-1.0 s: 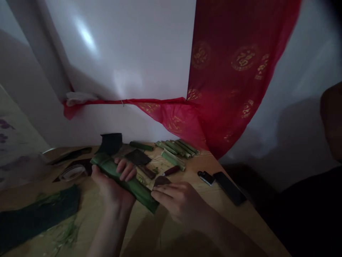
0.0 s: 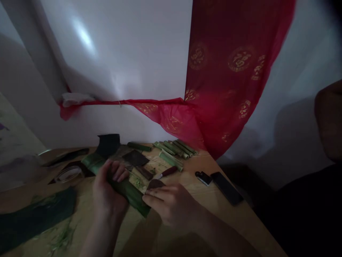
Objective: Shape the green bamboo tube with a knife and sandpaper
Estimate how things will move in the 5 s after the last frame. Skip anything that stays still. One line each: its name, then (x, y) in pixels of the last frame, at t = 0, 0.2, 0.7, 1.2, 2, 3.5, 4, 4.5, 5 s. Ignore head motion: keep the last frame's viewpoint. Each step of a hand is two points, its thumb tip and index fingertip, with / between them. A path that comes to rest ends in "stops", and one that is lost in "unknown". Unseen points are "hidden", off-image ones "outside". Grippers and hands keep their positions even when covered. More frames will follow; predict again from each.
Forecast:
green bamboo tube: (118, 183) (127, 185) (116, 185) (99, 185) (103, 186) (120, 188) (139, 194) (141, 193) (126, 186)
folded brown sandpaper sheet: (156, 187) (158, 185) (155, 189) (164, 184) (154, 190) (155, 193) (154, 190) stops
left hand: (111, 160)/(109, 169) (130, 162)/(121, 172) (118, 164)/(108, 173) (96, 167)/(82, 179) (103, 164)/(92, 177) (121, 167)/(111, 174) (134, 166)/(126, 179) (136, 166)/(128, 178) (123, 165)/(115, 177)
right hand: (152, 205)/(143, 201) (154, 201)/(145, 199) (153, 205)/(142, 202) (166, 193)/(154, 191) (158, 200)/(144, 199) (161, 201)/(146, 200) (160, 195)/(147, 196) (162, 193)/(147, 196) (164, 194)/(146, 197)

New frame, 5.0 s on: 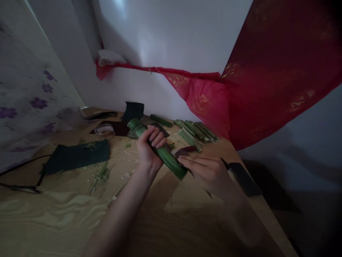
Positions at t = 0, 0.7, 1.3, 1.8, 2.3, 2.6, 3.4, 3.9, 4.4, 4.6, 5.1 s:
green bamboo tube: (158, 147) (161, 149) (152, 143) (154, 146) (148, 143) (158, 149) (150, 144) (154, 145) (155, 144) (166, 150) (149, 140)
folded brown sandpaper sheet: (184, 156) (182, 155) (185, 161) (183, 159) (183, 159) (181, 154) (183, 158) (186, 158) (186, 157) (185, 151) (196, 162)
left hand: (157, 127)/(148, 136) (159, 126)/(150, 137) (152, 126)/(144, 133) (153, 126)/(144, 133) (143, 123)/(134, 132) (158, 127)/(150, 136) (154, 126)/(146, 132) (158, 129)/(150, 133) (159, 130)/(151, 131) (170, 133)/(162, 137) (140, 118)/(145, 126)
right hand: (192, 163)/(176, 160) (192, 165)/(177, 163) (190, 169)/(178, 168) (190, 165)/(176, 164) (192, 166)/(178, 165) (187, 164)/(172, 161) (188, 172)/(175, 170) (187, 168)/(173, 167) (185, 167)/(174, 165) (186, 163)/(176, 161) (199, 156)/(193, 156)

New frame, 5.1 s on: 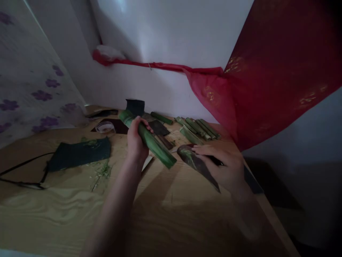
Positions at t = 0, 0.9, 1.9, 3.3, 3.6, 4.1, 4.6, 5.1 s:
green bamboo tube: (148, 138) (155, 144) (162, 148) (160, 148) (158, 147) (167, 149) (163, 148) (161, 149)
folded brown sandpaper sheet: (196, 161) (180, 159) (187, 168) (184, 180) (184, 182) (186, 179) (183, 183) (181, 195)
left hand: (139, 116)/(144, 124) (157, 126)/(149, 134) (164, 135)/(155, 137) (171, 136)/(163, 134) (166, 135)/(160, 133) (174, 140)/(167, 135) (178, 142)/(169, 138) (164, 134)/(157, 135)
right hand: (199, 155)/(192, 155) (182, 168)/(171, 171) (181, 173)/(182, 172) (179, 181)/(179, 174) (179, 182)/(179, 176) (179, 179)/(179, 175) (176, 178)/(176, 175) (176, 192)/(173, 188)

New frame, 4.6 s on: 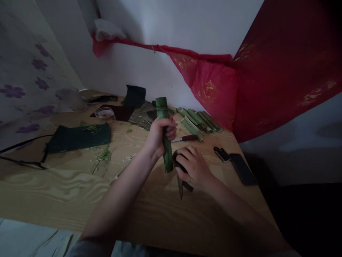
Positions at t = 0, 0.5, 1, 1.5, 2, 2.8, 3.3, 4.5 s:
green bamboo tube: (165, 134) (163, 135) (156, 132) (163, 132) (169, 136) (179, 155) (179, 149) (181, 147)
folded brown sandpaper sheet: (182, 170) (180, 181) (204, 165) (184, 162) (183, 156) (205, 145) (199, 151) (199, 150)
left hand: (181, 128)/(171, 125) (166, 121)/(159, 122) (154, 113)/(154, 112) (146, 101)/(165, 123) (155, 106)/(173, 127) (183, 118)/(189, 143) (184, 121)/(185, 135) (183, 121)/(184, 138)
right hand: (175, 165)/(175, 163) (174, 177)/(172, 174) (200, 166)/(203, 157) (177, 160)/(179, 159) (176, 155)/(179, 154) (195, 141)/(194, 136) (193, 136)/(192, 135) (195, 137)/(193, 132)

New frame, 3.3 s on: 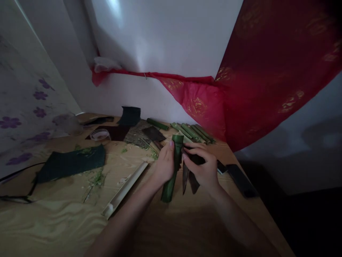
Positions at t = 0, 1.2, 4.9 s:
right hand: (185, 153)/(184, 153) (186, 155)/(183, 150) (191, 147)/(189, 148)

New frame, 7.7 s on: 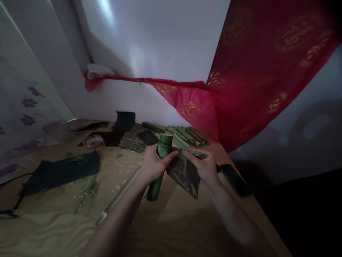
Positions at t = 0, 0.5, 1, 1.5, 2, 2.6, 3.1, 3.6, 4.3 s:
green bamboo tube: (159, 167) (159, 164) (162, 167) (160, 163) (156, 163) (161, 166) (159, 161) (169, 157) (147, 155)
folded brown sandpaper sheet: (185, 171) (186, 163) (178, 170) (178, 168) (174, 181) (176, 180) (173, 178) (179, 175) (166, 174)
left hand: (179, 151)/(173, 155) (176, 145)/(170, 148) (157, 135)/(162, 143) (155, 136)/(162, 138) (153, 131)/(164, 132) (173, 140)/(177, 144) (173, 141)/(175, 140) (181, 149)/(181, 149) (151, 129)/(150, 138)
right hand: (183, 151)/(183, 150) (185, 151)/(187, 147) (178, 165)/(182, 160) (171, 176)/(166, 158) (171, 171)/(164, 157) (176, 165)/(171, 155) (173, 165)/(167, 158) (173, 164)/(167, 160) (174, 186)/(160, 168)

